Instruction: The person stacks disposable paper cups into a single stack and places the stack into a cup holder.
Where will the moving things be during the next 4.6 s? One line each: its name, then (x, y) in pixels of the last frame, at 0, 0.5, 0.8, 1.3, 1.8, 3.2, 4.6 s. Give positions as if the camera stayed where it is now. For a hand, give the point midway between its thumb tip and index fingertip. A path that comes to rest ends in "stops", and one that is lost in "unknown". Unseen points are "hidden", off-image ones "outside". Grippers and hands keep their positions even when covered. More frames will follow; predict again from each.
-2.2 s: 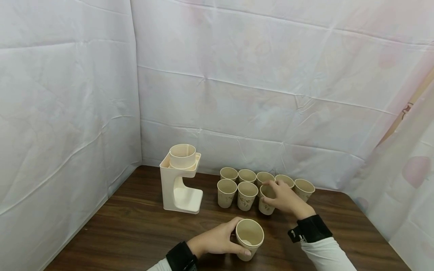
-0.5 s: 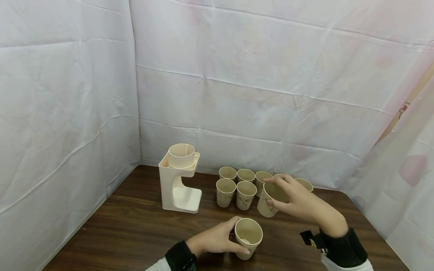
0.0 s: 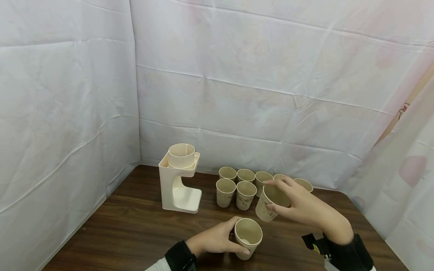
beige paper cup: (271, 202) (264, 209) (261, 216) (255, 224) (252, 228) (248, 235) (248, 235)
right hand: (265, 196) (259, 206) (255, 211) (248, 220) (244, 228) (240, 237) (246, 220)

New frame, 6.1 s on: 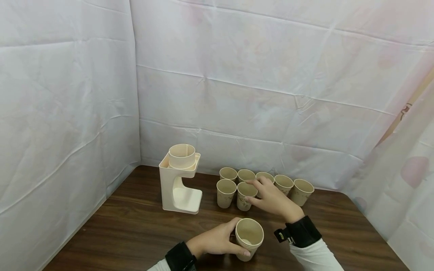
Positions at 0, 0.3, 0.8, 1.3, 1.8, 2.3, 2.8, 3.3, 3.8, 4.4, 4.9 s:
beige paper cup: (245, 196) (245, 196) (244, 197) (244, 197) (244, 198) (246, 199) (247, 200) (252, 199) (259, 198) (265, 199) (267, 203)
right hand: (246, 192) (243, 191) (240, 190) (238, 191) (239, 192) (239, 194) (240, 194) (244, 191) (252, 191) (258, 194) (261, 198)

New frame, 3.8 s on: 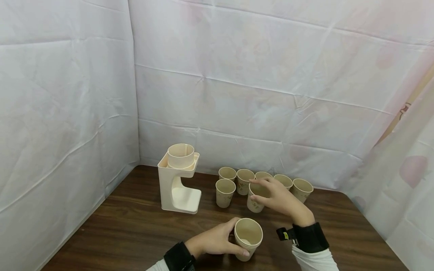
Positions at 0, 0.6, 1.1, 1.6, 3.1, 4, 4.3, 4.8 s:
beige paper cup: (258, 197) (263, 199) (266, 203) (258, 215) (248, 232) stops
right hand: (251, 191) (257, 194) (260, 198) (252, 210) (240, 235) (239, 238) (237, 233) (240, 221)

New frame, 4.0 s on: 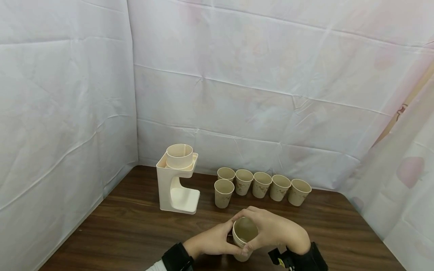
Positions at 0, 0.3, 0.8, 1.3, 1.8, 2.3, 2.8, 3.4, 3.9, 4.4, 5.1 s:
right hand: (238, 239) (236, 233) (238, 222) (240, 214) (239, 204) (238, 202) (234, 194) (222, 189) (218, 187) stops

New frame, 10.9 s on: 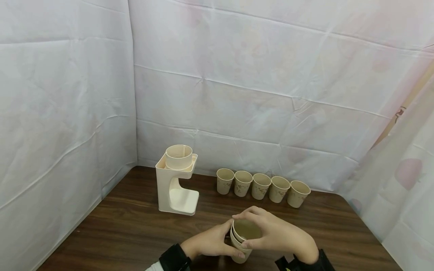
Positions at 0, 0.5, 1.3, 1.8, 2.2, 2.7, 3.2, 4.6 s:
right hand: (237, 234) (236, 237) (236, 236) (239, 235) (248, 227) (266, 217) (283, 206) (301, 188)

